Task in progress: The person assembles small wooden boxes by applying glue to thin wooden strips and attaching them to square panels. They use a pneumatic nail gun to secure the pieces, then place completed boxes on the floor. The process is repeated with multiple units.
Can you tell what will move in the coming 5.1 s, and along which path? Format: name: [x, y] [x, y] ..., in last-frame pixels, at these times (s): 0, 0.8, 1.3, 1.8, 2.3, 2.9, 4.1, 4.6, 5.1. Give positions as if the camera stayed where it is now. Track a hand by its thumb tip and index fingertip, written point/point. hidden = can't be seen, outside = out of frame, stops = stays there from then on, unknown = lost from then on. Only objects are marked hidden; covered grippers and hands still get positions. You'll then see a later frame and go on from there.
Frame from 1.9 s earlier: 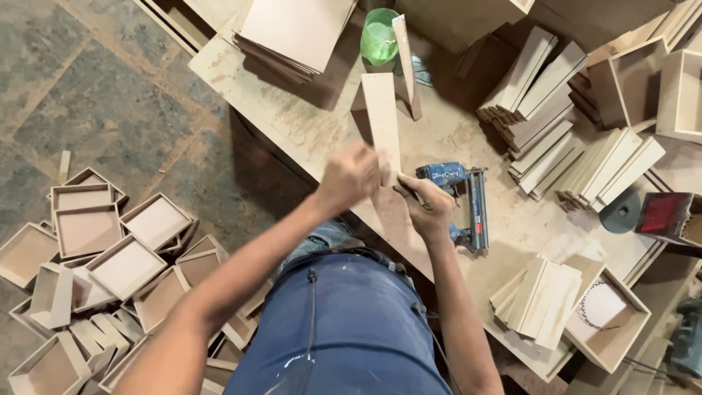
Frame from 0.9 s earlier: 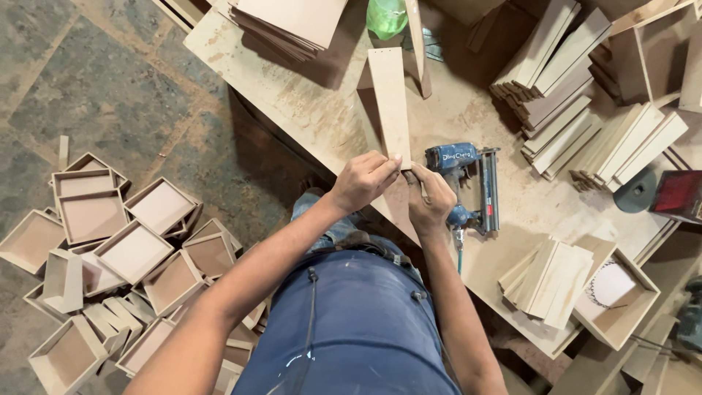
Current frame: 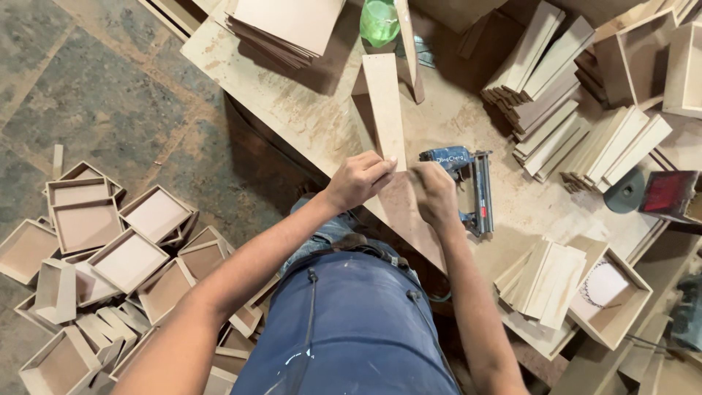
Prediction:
shallow square wooden box: [381, 113] [380, 116] [375, 114] [376, 114] [375, 113] [375, 114] [364, 119] [364, 156] [362, 157]
blue pneumatic nail gun: [463, 187] [472, 210] [420, 212] [409, 211] [401, 207] [403, 208] [425, 198] [430, 189] [430, 189]
left hand: [392, 175]/[394, 162] [380, 167]/[389, 162] [376, 162]/[386, 162] [377, 161]/[386, 164] [377, 157]/[386, 163] [375, 159]/[386, 161] [377, 134]/[379, 129] [383, 112]/[371, 102] [377, 112]/[362, 103]
right hand: [414, 175]/[415, 170] [464, 225]/[469, 222] [425, 230]/[434, 230] [421, 231]/[429, 229] [421, 229]/[426, 222] [427, 228]/[433, 225] [415, 199]/[437, 177] [415, 191]/[412, 170] [414, 187]/[408, 170]

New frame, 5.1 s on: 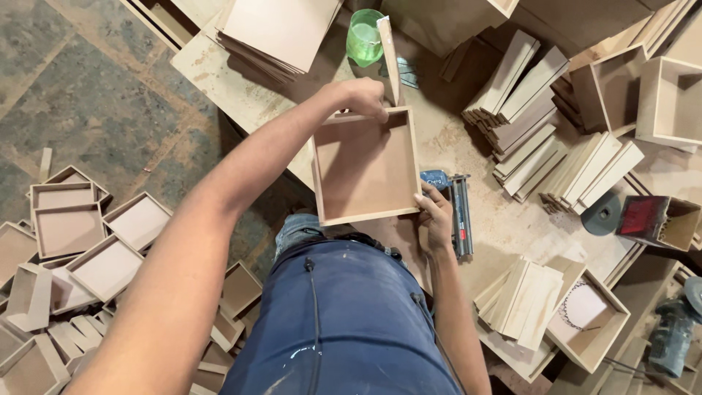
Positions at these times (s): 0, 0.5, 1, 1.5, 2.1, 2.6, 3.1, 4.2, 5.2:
shallow square wooden box: [366, 166] [355, 176] [355, 177] [367, 139] [359, 142] [359, 139] [360, 137] [355, 130] [363, 130]
blue pneumatic nail gun: [449, 208] [449, 208] [449, 208] [449, 208] [449, 208] [449, 208] [449, 208] [438, 189] [437, 188]
left hand: [381, 122]/[366, 113] [376, 139]/[372, 133] [376, 186]/[386, 171] [391, 164]/[402, 165] [377, 207]/[380, 180] [384, 201]/[386, 184] [383, 197]/[385, 183] [378, 189]/[382, 174] [376, 193]/[387, 174]
right hand: [418, 196]/[412, 179] [404, 201]/[396, 185] [410, 186]/[395, 188] [408, 197]/[407, 175] [395, 198]/[394, 183] [394, 195]/[392, 183] [402, 199]/[399, 186] [414, 185]/[433, 165] [378, 193]/[400, 172]

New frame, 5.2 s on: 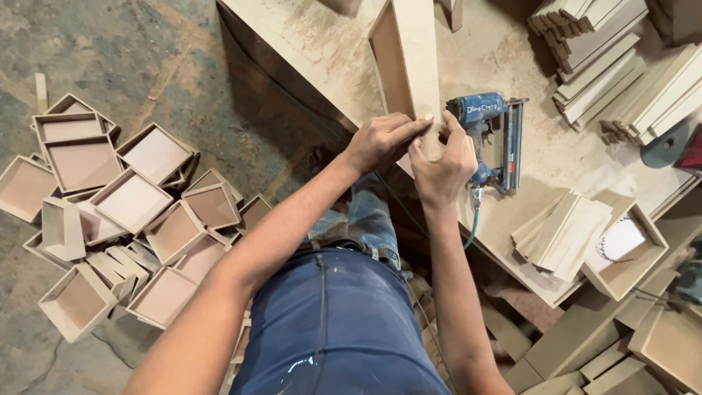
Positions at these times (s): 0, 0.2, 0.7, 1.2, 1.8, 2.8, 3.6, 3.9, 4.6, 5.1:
blue pneumatic nail gun: [488, 137] [488, 137] [488, 137] [484, 130] [513, 168] [491, 173] [498, 173] [502, 172] [497, 170] [494, 169]
left hand: [415, 138]/[431, 116] [416, 137]/[432, 117] [420, 135]/[428, 115] [419, 124]/[426, 113] [425, 134]/[427, 116] [410, 127]/[429, 111] [414, 123]/[430, 112] stops
right hand: [417, 138]/[446, 113] [419, 135]/[442, 115] [440, 138]/[449, 123] [465, 146]/[500, 122] [491, 195]/[493, 177] [486, 203]/[478, 184] [493, 204]/[491, 189] [495, 204]/[489, 185] [489, 204]/[482, 179] [487, 200]/[482, 179]

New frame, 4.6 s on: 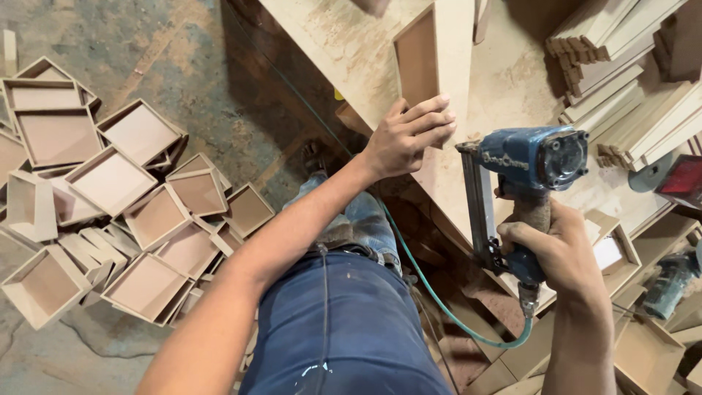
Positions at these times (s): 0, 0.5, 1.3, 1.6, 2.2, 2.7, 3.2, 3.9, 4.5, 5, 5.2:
shallow square wooden box: [437, 66] [437, 64] [426, 78] [438, 65] [423, 83] [415, 71] [409, 64] [412, 72] [411, 69] stops
blue pneumatic nail gun: [522, 195] [520, 194] [501, 167] [505, 175] [510, 174] [510, 174] [500, 160] [494, 205] [467, 198] stops
left hand: [432, 137]/[451, 127] [433, 137]/[452, 127] [467, 92]/[415, 4] [421, 95]/[435, 17] [419, 66]/[451, 56] [406, 144]/[410, 130] [404, 133]/[404, 126] [407, 147]/[410, 135] [403, 146]/[412, 130] [403, 144]/[407, 136] [404, 146]/[407, 135]
right hand: [510, 228]/[502, 201] [509, 224]/[503, 202] [472, 170]/[515, 148] [482, 163]/[508, 145] [433, 149]/[446, 129] [429, 143]/[437, 134] [474, 169]/[513, 141] [479, 228]/[484, 224] [464, 219]/[467, 216] [468, 216]/[469, 214] [472, 221]/[470, 211]

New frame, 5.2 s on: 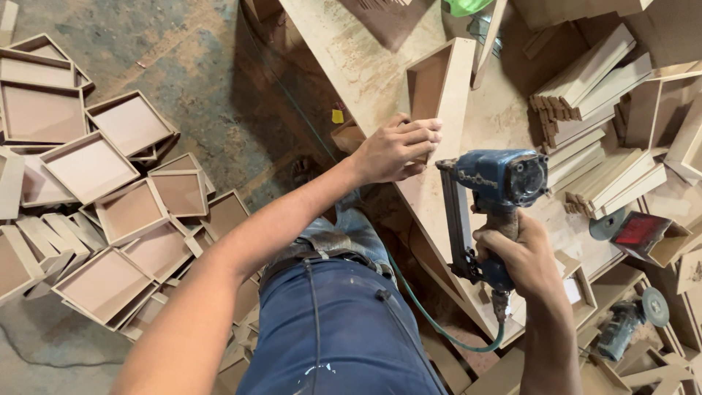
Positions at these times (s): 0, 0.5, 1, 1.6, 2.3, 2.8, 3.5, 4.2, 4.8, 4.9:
shallow square wooden box: [441, 92] [441, 91] [444, 89] [442, 87] [428, 122] [449, 130] [435, 146] [386, 141] [250, 195] [234, 218]
blue pneumatic nail gun: [494, 208] [497, 209] [507, 208] [514, 191] [528, 211] stops
left hand: [421, 162]/[427, 153] [423, 159]/[427, 152] [423, 161]/[429, 151] [421, 156]/[430, 146] [428, 68]/[400, 71] [364, 120]/[389, 86] [345, 147]/[368, 94] [335, 122]/[328, 79] [215, 217]/[215, 208] [205, 246]/[200, 239]
right hand: [485, 233]/[482, 225] [486, 231]/[484, 224] [494, 230]/[493, 225] [493, 205]/[508, 194] [511, 173]/[511, 150] [507, 133]/[530, 105] [498, 142]/[517, 98] [489, 118]/[467, 86] [282, 146]/[274, 147] [260, 167]/[262, 166]

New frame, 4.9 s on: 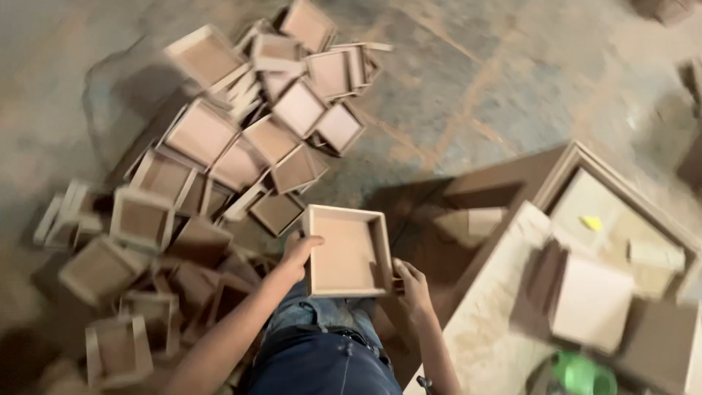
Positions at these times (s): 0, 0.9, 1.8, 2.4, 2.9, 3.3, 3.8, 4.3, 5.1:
shallow square wooden box: [348, 251] [161, 229] hidden hidden hidden hidden hidden hidden hidden
left hand: [321, 238]/[318, 231] [153, 241]/[142, 249] [348, 227]/[345, 227] [422, 337]/[421, 332] unknown
right hand: [399, 259]/[390, 258] [369, 265]/[373, 268] [405, 324]/[405, 328] outside outside outside outside outside outside

